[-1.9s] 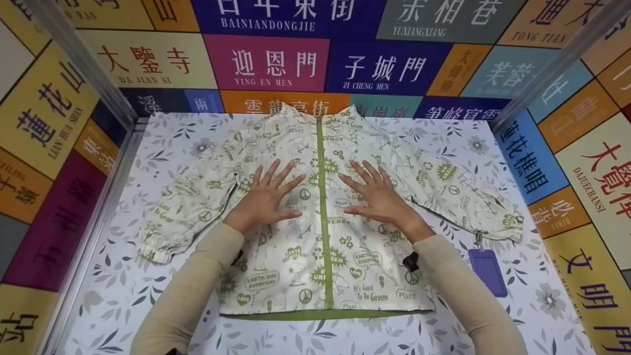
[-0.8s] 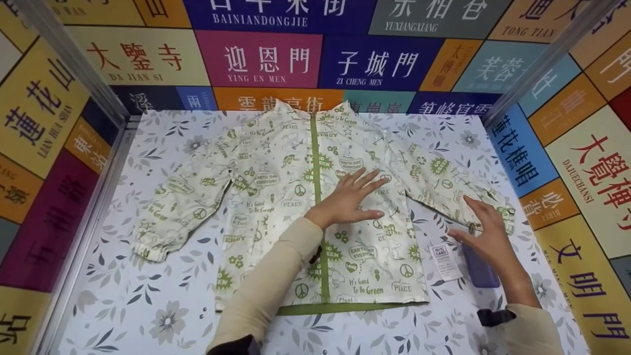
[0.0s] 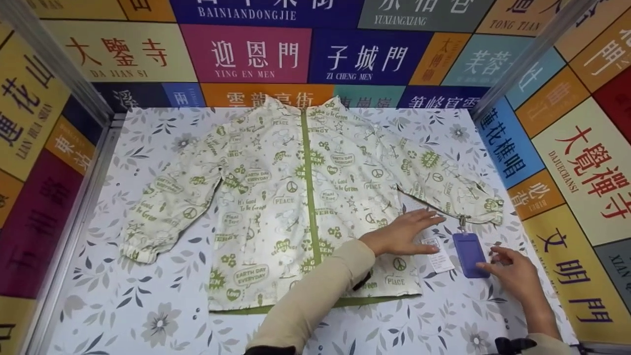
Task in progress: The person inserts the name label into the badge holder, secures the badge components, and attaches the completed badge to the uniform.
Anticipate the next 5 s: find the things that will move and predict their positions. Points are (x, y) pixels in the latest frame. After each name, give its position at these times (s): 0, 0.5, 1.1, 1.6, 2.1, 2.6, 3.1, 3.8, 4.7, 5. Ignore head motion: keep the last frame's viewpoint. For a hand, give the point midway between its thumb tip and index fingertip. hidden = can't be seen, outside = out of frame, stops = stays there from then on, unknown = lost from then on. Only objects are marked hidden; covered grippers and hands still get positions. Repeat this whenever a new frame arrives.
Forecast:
purple badge holder: (470, 254) (470, 254) (472, 254) (473, 256) (474, 254) (442, 229) (379, 209) (318, 194) (304, 194) (304, 191)
metal badge clip: (462, 222) (462, 222) (462, 221) (461, 222) (460, 221) (427, 194) (365, 175) (307, 158) (295, 158) (295, 156)
left hand: (447, 229) (455, 239) (453, 238) unknown
right hand: (489, 251) (485, 265) (489, 265) (495, 263) (495, 259) (465, 234) (401, 213) (337, 206) (324, 207) (326, 191)

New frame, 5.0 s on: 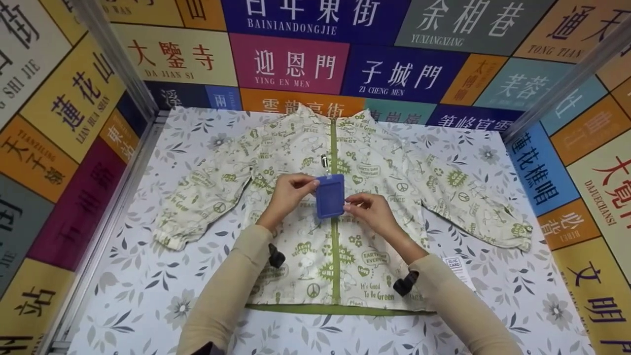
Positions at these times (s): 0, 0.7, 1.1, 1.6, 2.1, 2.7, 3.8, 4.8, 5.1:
metal badge clip: (325, 162) (332, 166) (340, 167) (341, 168) (340, 167) (334, 172) (340, 176) (338, 181) (338, 182)
left hand: (326, 178) (331, 180) (334, 180) (333, 180) (331, 178) (331, 172) (338, 174) stops
right hand: (351, 199) (349, 170) (343, 168) (345, 167) (343, 166) (340, 165) (343, 173) (343, 178) (343, 179)

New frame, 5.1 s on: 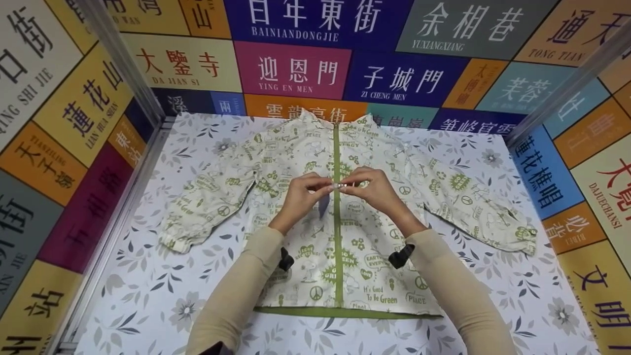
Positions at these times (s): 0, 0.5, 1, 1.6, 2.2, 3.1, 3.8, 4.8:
left hand: (341, 181) (342, 179) (340, 173) (339, 171) (337, 170) (332, 174) (330, 188) (338, 202)

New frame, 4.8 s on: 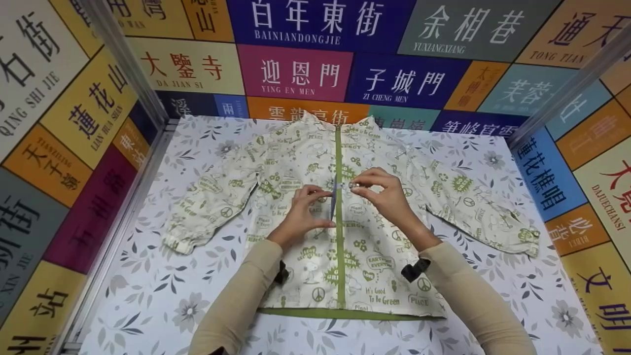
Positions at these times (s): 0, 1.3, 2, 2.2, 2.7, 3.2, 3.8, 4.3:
metal badge clip: (352, 185) (375, 194) (376, 203) (380, 203) (423, 205) (461, 228) (462, 237) (456, 231)
left hand: (340, 204) (323, 195) stops
right hand: (358, 182) (377, 191) (379, 198) (382, 199) (426, 202) (462, 222) (464, 233) (457, 225)

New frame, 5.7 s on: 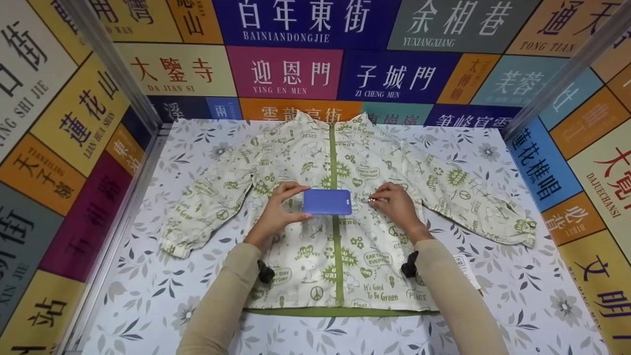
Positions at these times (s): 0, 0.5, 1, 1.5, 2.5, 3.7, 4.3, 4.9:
purple badge holder: (327, 202) (328, 203) (328, 203) (329, 203) (341, 210) stops
left hand: (317, 197) (318, 198) (317, 198) (318, 199) (329, 204) (328, 196) (330, 205) (328, 207)
right hand: (376, 196) (376, 197) (387, 182) (400, 197) (359, 207) stops

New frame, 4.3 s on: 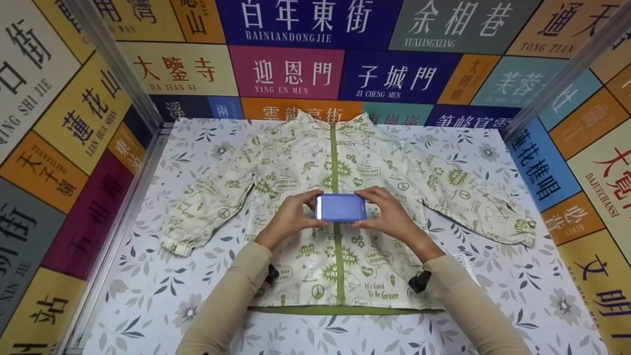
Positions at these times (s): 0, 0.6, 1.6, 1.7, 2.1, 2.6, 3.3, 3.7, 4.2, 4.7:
purple badge holder: (342, 207) (342, 210) (341, 210) (341, 210) (342, 210) (344, 209) (346, 208) (347, 209) (355, 205) (364, 206)
badge holder cover with clear window: (335, 207) (335, 210) (334, 210) (334, 210) (333, 210) (332, 209) (328, 208) (327, 208) (324, 205) (319, 206)
left hand: (332, 203) (329, 206) (326, 206) (326, 206) (327, 206) (327, 205) (327, 204) (326, 204) (321, 200) (314, 201)
right hand: (361, 205) (361, 206) (362, 208) (363, 208) (364, 207) (366, 207) (368, 206) (370, 206) (378, 202) (387, 203)

